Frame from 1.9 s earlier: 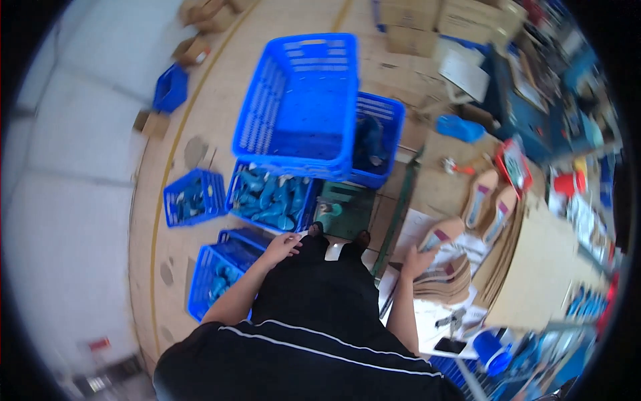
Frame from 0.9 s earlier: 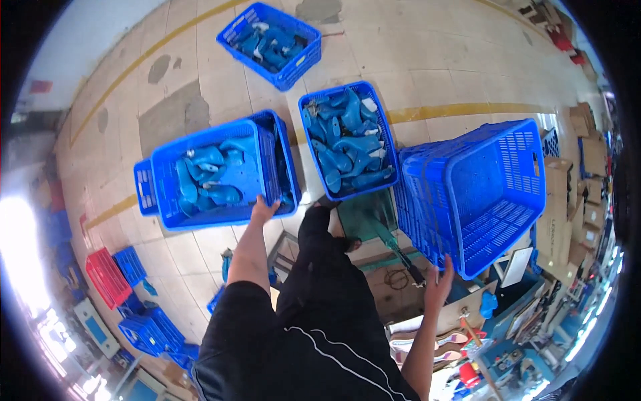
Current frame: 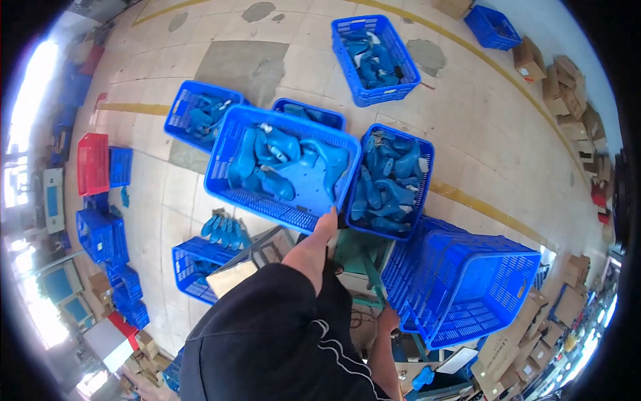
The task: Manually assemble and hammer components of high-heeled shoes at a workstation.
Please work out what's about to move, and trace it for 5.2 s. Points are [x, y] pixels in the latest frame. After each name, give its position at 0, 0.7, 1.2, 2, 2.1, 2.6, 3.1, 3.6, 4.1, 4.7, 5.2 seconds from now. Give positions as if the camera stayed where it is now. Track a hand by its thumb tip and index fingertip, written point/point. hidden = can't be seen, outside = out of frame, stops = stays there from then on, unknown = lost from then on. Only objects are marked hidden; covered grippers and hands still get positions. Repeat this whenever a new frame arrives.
blue plastic crate of shoe lasts: [282, 167] [294, 179] stops
metal-framed stool with wooden seat: [250, 263] [243, 272] [261, 273] hidden hidden hidden hidden hidden hidden hidden hidden
green metal last stand: [367, 263] [364, 262] [368, 264] [371, 270] [368, 271] [370, 275] [370, 275] [372, 283] [363, 286] [344, 295] [330, 322]
blue shoe last with white tag: [262, 146] [262, 146] [262, 146] [262, 146] [262, 146] [271, 154] [289, 165] [276, 206] [249, 241] [275, 235] [308, 375]
left hand: [333, 216]/[329, 206] [253, 263]/[242, 260] [297, 278]/[289, 271] [293, 224]/[291, 230] [292, 180]/[293, 186] [292, 141]/[287, 148] [287, 150]/[279, 144] [290, 172]/[300, 182] [262, 203]/[283, 212] [284, 198]/[302, 210] [335, 337]/[354, 324]
right hand: [389, 309]/[390, 306] [384, 315]/[386, 308] [387, 313]/[387, 310] [391, 309]/[394, 305] [391, 308]/[392, 306] [343, 323]/[351, 325] [335, 353]/[341, 357] [406, 313]/[401, 312] [388, 306]/[382, 309] [358, 308]/[353, 310] [334, 356]/[350, 357]

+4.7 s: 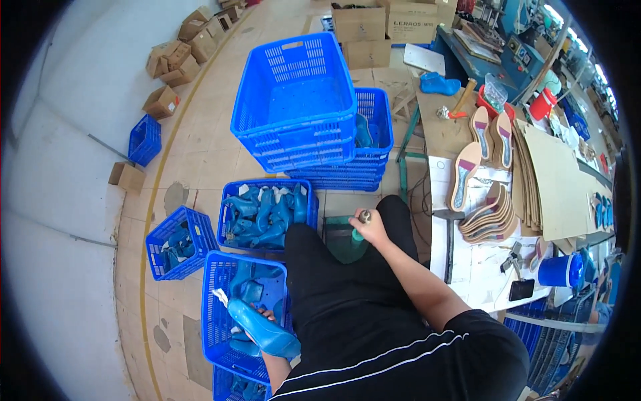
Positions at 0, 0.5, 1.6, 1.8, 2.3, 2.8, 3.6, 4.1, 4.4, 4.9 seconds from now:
green metal last stand: [353, 238] [367, 251] stops
blue shoe last with white tag: [262, 329] [336, 276] [318, 222] [326, 220] [333, 219] [330, 227] [336, 227] stops
tan insole with purple patch and grey underside: [465, 174] [465, 174] [465, 174] [470, 173] [468, 174] [323, 208] [342, 203] stops
left hand: [241, 320]/[250, 304] [330, 249]/[320, 227] [255, 218]/[277, 218] [263, 217]/[283, 208] [272, 219]/[294, 210] [277, 212]/[294, 208] [313, 248]/[323, 201] [310, 247]/[322, 216] stops
right hand: [351, 219]/[357, 223] [382, 235]/[387, 209] [428, 195]/[437, 185] [451, 205]/[465, 186] [476, 197]/[479, 190] [368, 199]/[373, 187] [373, 222]/[372, 191] [389, 204]/[374, 196] [387, 206]/[374, 197] [395, 202]/[378, 189]

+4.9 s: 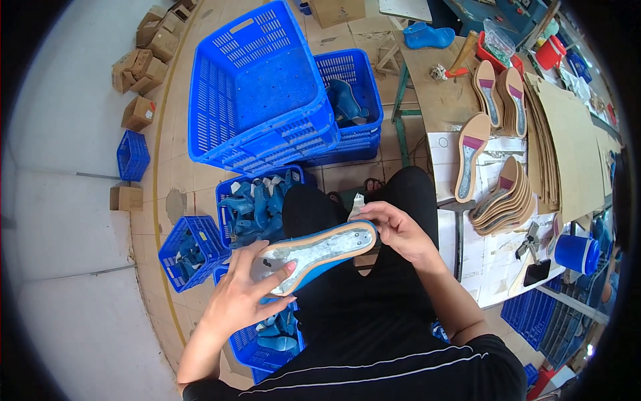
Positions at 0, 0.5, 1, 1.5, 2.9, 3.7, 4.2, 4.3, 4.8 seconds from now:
blue shoe last with white tag: [319, 262] [316, 265] [317, 265] [316, 266] [309, 270] [305, 273] [313, 267] stops
tan insole with purple patch and grey underside: [314, 253] [312, 254] [313, 255] [310, 257] [299, 264] [297, 264] [308, 256] [308, 254] [310, 250]
steel hammer: [459, 233] [459, 233] [459, 233] [460, 225] [393, 251] [430, 232] [396, 214] [398, 218] [381, 233]
left hand: [291, 299]/[297, 268] [288, 299]/[298, 270] [285, 300]/[296, 271] [285, 301]/[295, 269] [285, 300]/[299, 268] [289, 297]/[301, 266] [308, 291]/[283, 251] [309, 291]/[283, 252] [300, 280]/[277, 246]
right hand: [381, 232]/[361, 210] [376, 238]/[357, 216] [410, 230]/[405, 219] [457, 234]/[468, 229] [401, 273]/[415, 260] [420, 248]/[425, 245] [372, 245]/[390, 229] [372, 245]/[391, 230] [362, 246]/[365, 219]

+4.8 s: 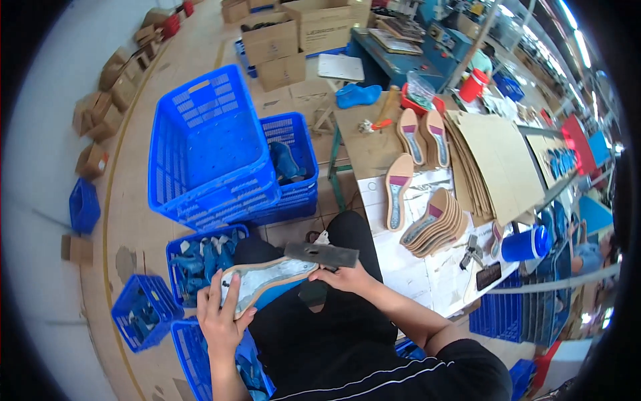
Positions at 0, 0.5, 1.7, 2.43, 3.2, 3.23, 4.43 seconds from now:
blue shoe last with white tag: [272, 289] [277, 296] [280, 285] [258, 280] [272, 293] stops
tan insole with purple patch and grey underside: [266, 278] [293, 207] [418, 194] [414, 195] [408, 197] stops
tan insole with purple patch and silver underside: [426, 217] [426, 217] [426, 217] [301, 222] [274, 288] [275, 288] [273, 293]
steel hammer: [325, 263] [386, 211] [397, 204] [378, 225] [326, 231] [327, 230] [323, 234]
left hand: [260, 309]/[237, 279] [218, 265]/[194, 235] [270, 302]/[240, 278] [266, 317]/[194, 274] [252, 327]/[240, 287] [252, 328]/[240, 288] [261, 336]/[260, 305]
right hand: [311, 277]/[310, 254] [352, 217]/[367, 224] [390, 217]/[403, 210] [361, 241]/[371, 242] [311, 256]/[320, 246] [313, 255]/[323, 246] [318, 255]/[326, 252]

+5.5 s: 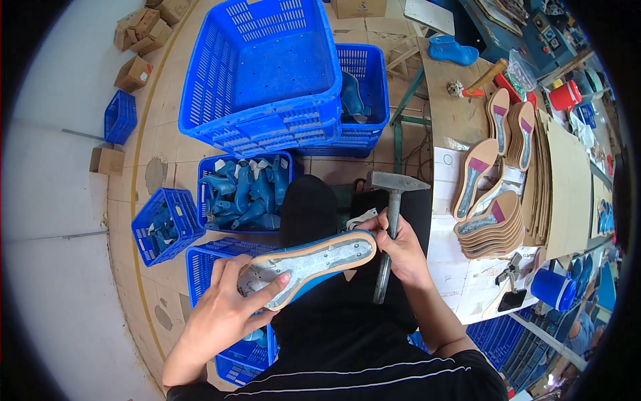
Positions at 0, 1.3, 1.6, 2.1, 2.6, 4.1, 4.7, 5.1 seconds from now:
blue shoe last with white tag: [309, 274] [308, 278] [309, 278] [309, 277] [310, 276] [230, 108] [241, 106] hidden
tan insole with purple patch and silver underside: [306, 266] [308, 264] [308, 264] [312, 261] [314, 260] [234, 128] hidden hidden
steel hammer: [392, 219] [463, 228] [401, 277] [394, 263] [383, 277] [432, 227] [427, 221] [432, 222]
left hand: [270, 315]/[289, 282] [269, 309]/[291, 278] [267, 309]/[289, 278] [269, 309]/[294, 278] [269, 306]/[292, 274] [169, 85]/[182, 91] [237, 112]/[228, 110] [230, 163]/[226, 152]
right hand: [378, 233]/[382, 226] [425, 232]/[434, 237] [390, 291]/[407, 274] [385, 281]/[404, 269] [400, 309]/[419, 295] [424, 221]/[423, 228] [422, 217]/[418, 225] [430, 214]/[422, 229]

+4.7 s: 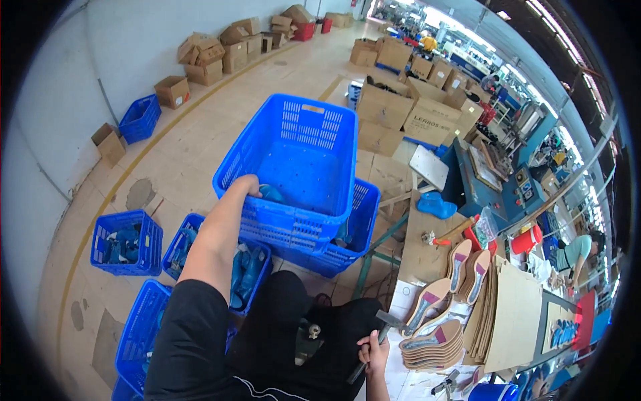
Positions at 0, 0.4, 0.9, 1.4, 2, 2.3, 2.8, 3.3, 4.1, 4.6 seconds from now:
blue shoe last with white strip: hidden hidden [169, 348] [173, 349] [157, 353] [166, 321] [273, 316] [262, 315] [273, 323] [283, 317]
steel hammer: [382, 336] [385, 338] [398, 339] [400, 337] [395, 338] [385, 336] [384, 342] [383, 341] [382, 341] [389, 356]
left hand: [264, 197]/[257, 191] [255, 235]/[257, 225] [201, 370]/[190, 370] [178, 353]/[173, 348] [151, 355]/[151, 354] [133, 328]/[138, 321] [207, 288]/[222, 284] [199, 291]/[216, 288] [214, 296]/[230, 296] [232, 294]/[246, 291]
right hand: [379, 332]/[373, 338] [385, 331]/[375, 342] [399, 332]/[392, 332] [404, 325]/[395, 331] [399, 326]/[388, 336] [387, 328]/[382, 334] [383, 335]/[375, 341] [380, 334]/[375, 339] [381, 335]/[376, 340] [387, 348]/[380, 356]

